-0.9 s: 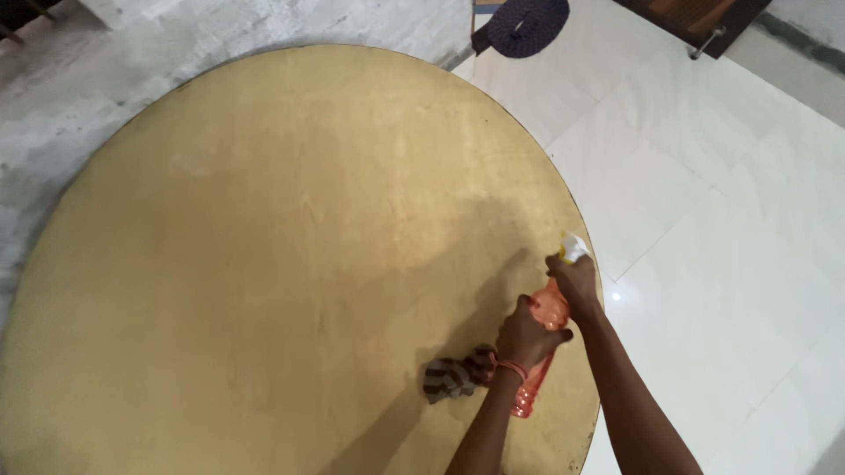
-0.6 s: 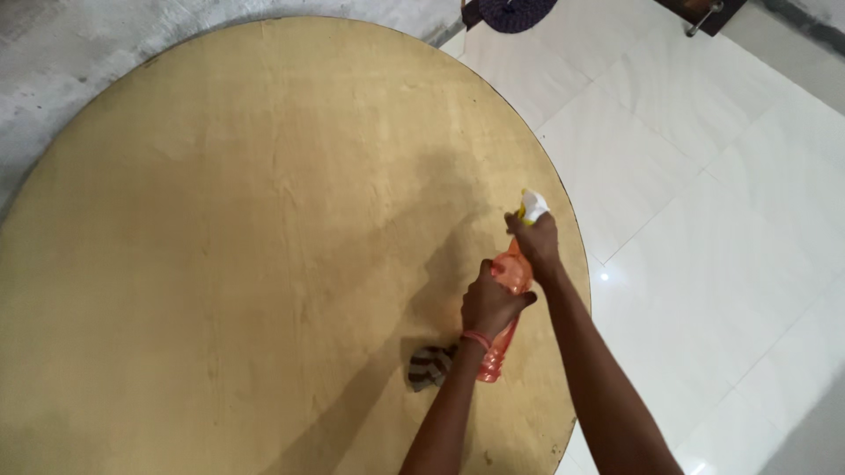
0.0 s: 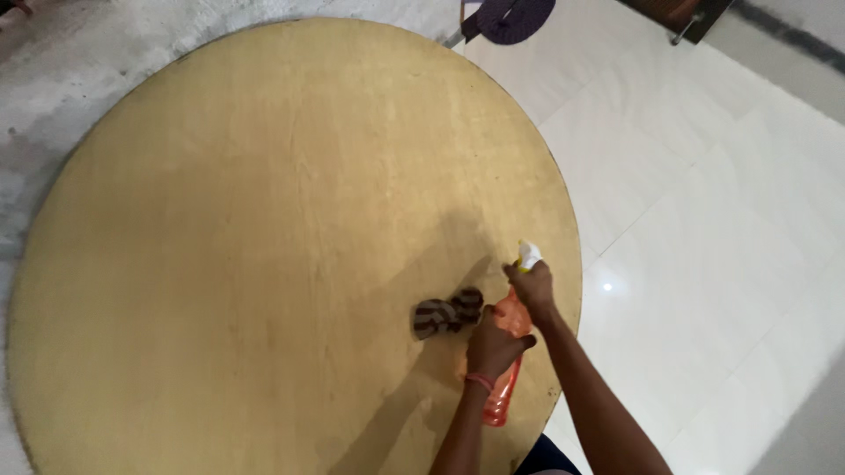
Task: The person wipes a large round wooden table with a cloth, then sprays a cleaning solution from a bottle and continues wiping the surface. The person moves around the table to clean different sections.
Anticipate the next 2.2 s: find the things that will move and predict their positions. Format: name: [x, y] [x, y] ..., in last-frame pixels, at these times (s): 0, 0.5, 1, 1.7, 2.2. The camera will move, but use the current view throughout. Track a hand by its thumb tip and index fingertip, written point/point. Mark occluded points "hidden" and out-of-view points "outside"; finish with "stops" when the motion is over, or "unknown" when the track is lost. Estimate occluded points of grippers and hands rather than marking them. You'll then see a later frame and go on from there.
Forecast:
orange spray bottle with white and yellow nozzle: [510, 330] [528, 358] [520, 414] [386, 431] [258, 337]
left hand: [535, 338]/[502, 312] [549, 379]/[517, 342] [551, 436]/[511, 403] [420, 436]/[374, 415] [292, 333]/[249, 324]
right hand: [506, 265]/[514, 271] [532, 294]/[540, 299] [510, 342]/[518, 345] [343, 390]/[355, 367] [241, 339]/[245, 320]

